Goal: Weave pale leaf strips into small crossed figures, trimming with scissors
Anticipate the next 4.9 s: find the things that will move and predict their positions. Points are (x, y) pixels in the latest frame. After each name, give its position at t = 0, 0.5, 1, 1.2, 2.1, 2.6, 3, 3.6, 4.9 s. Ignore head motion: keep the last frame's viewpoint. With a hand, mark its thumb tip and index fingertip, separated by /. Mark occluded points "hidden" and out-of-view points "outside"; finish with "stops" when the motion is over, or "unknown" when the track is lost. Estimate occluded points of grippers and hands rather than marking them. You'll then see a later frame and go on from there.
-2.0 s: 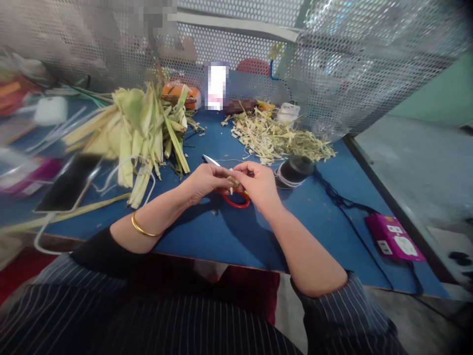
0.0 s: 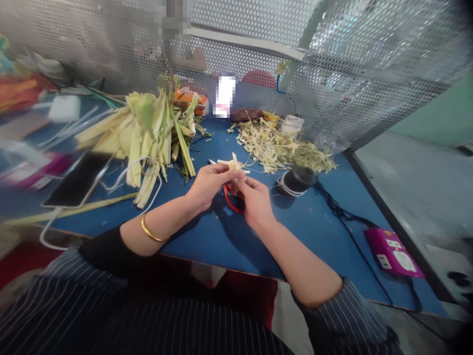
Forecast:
small crossed leaf figure: (234, 165) (234, 167) (235, 172) (234, 173) (239, 182) (241, 183) (240, 194) (245, 185) (236, 164)
left hand: (243, 172)/(243, 174) (238, 165)/(236, 164) (241, 170)/(241, 170) (244, 178)/(242, 175) (245, 179)/(242, 186) (248, 186)/(242, 194) (247, 193)/(243, 199) (247, 188)/(242, 198) (239, 169)/(242, 161)
right hand: (233, 178)/(236, 187) (230, 186)/(233, 192) (241, 174)/(241, 180) (240, 176)/(239, 182) (244, 173)/(245, 175) (249, 171)/(250, 177) (237, 179)/(236, 181) (247, 170)/(247, 174) (236, 176)/(233, 184)

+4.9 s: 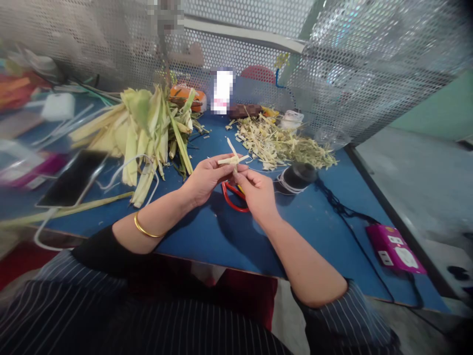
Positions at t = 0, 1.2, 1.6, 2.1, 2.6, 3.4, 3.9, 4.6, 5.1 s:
small crossed leaf figure: (234, 161) (234, 169) (232, 168) (233, 180) (234, 185) (238, 185) (237, 180) (233, 171) (232, 158)
left hand: (238, 166)/(240, 158) (244, 170)/(236, 179) (239, 167)/(235, 173) (242, 173)/(230, 183) (243, 188)/(240, 193) (245, 180)/(241, 194) (244, 178)/(237, 188) (240, 173)/(236, 177) (236, 164)/(238, 161)
right hand: (234, 173)/(231, 182) (241, 175)/(245, 187) (240, 175)/(242, 187) (242, 168)/(245, 171) (237, 175)/(235, 178) (250, 164)/(245, 170) (240, 171)/(245, 179) (238, 171)/(240, 185) (255, 166)/(253, 169)

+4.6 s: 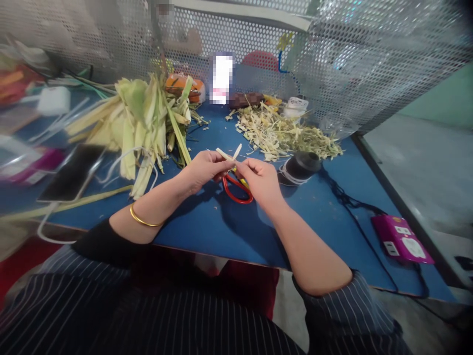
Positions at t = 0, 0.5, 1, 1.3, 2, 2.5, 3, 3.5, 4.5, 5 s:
small crossed leaf figure: (231, 162) (231, 148) (231, 154) (231, 155) (237, 171) (239, 176) (234, 160) (232, 162) (228, 165) (227, 165)
left hand: (239, 163)/(236, 168) (234, 154)/(237, 151) (234, 159)/(235, 155) (233, 158)/(233, 151) (244, 171)/(237, 177) (243, 176)/(241, 183) (234, 157)/(231, 166) (238, 162)/(232, 167) (236, 166)/(232, 170) (232, 163)/(231, 165)
right hand: (237, 162)/(239, 176) (254, 155)/(252, 159) (230, 170)/(231, 180) (229, 171)/(228, 182) (243, 161)/(246, 167) (241, 162)/(241, 166) (252, 151)/(240, 156) (233, 169)/(235, 177) (239, 172)/(237, 179) (237, 173)/(235, 179)

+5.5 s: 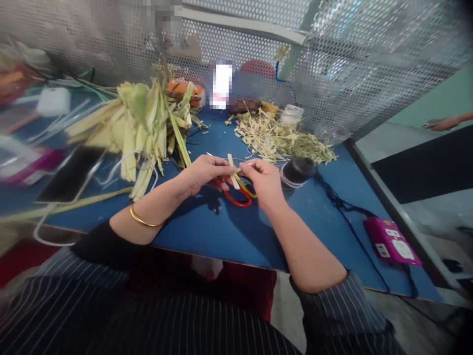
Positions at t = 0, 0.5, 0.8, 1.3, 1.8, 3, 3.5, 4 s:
small crossed leaf figure: (234, 173) (235, 184) (234, 172) (236, 160) (238, 163) (229, 163) (236, 171) (232, 185)
left hand: (239, 167)/(235, 174) (239, 183)/(237, 188) (237, 168)/(236, 175) (238, 165)/(237, 161) (239, 168)/(240, 164) (234, 161)/(233, 161) (235, 172)/(242, 172) (235, 178)/(236, 184)
right hand: (241, 165)/(241, 169) (235, 169)/(235, 171) (252, 160)/(248, 160) (221, 175)/(220, 183) (223, 178)/(225, 184) (231, 173)/(236, 186) (241, 165)/(245, 157) (241, 168)/(241, 173)

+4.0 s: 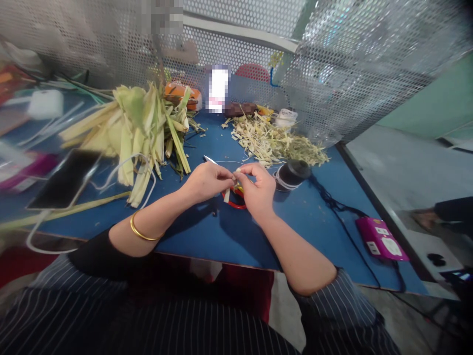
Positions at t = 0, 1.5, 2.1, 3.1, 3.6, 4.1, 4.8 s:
small crossed leaf figure: (231, 188) (226, 164) stops
left hand: (233, 181)/(235, 187) (202, 141)/(207, 135) (206, 203)/(208, 198) (113, 120)/(111, 118) unknown
right hand: (239, 172)/(239, 176) (242, 188)/(247, 176) (220, 196)/(214, 188) (219, 196)/(215, 188) (219, 196)/(214, 188) (218, 195)/(214, 188) (245, 164)/(239, 170)

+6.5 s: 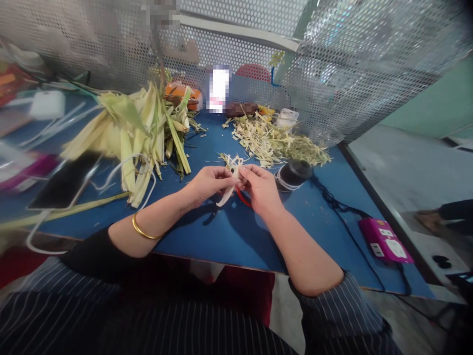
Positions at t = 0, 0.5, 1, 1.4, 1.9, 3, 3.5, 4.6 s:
pale husk strip with frayed end: (232, 183) (234, 170) (242, 172) (243, 173) (247, 171) (245, 173) (226, 152) (230, 179)
left hand: (240, 179)/(235, 182) (233, 172)/(233, 175) (235, 180)/(232, 184) (235, 187)/(235, 186) (240, 188)/(240, 184) (237, 190)/(233, 192) (233, 169)/(227, 172) (232, 175)/(229, 179)
right hand: (240, 166)/(241, 172) (243, 165)/(244, 171) (237, 170)/(238, 171) (245, 166)/(248, 163) (255, 160)/(258, 158) (253, 160)/(252, 161) (225, 175)/(227, 178) (239, 172)/(236, 176)

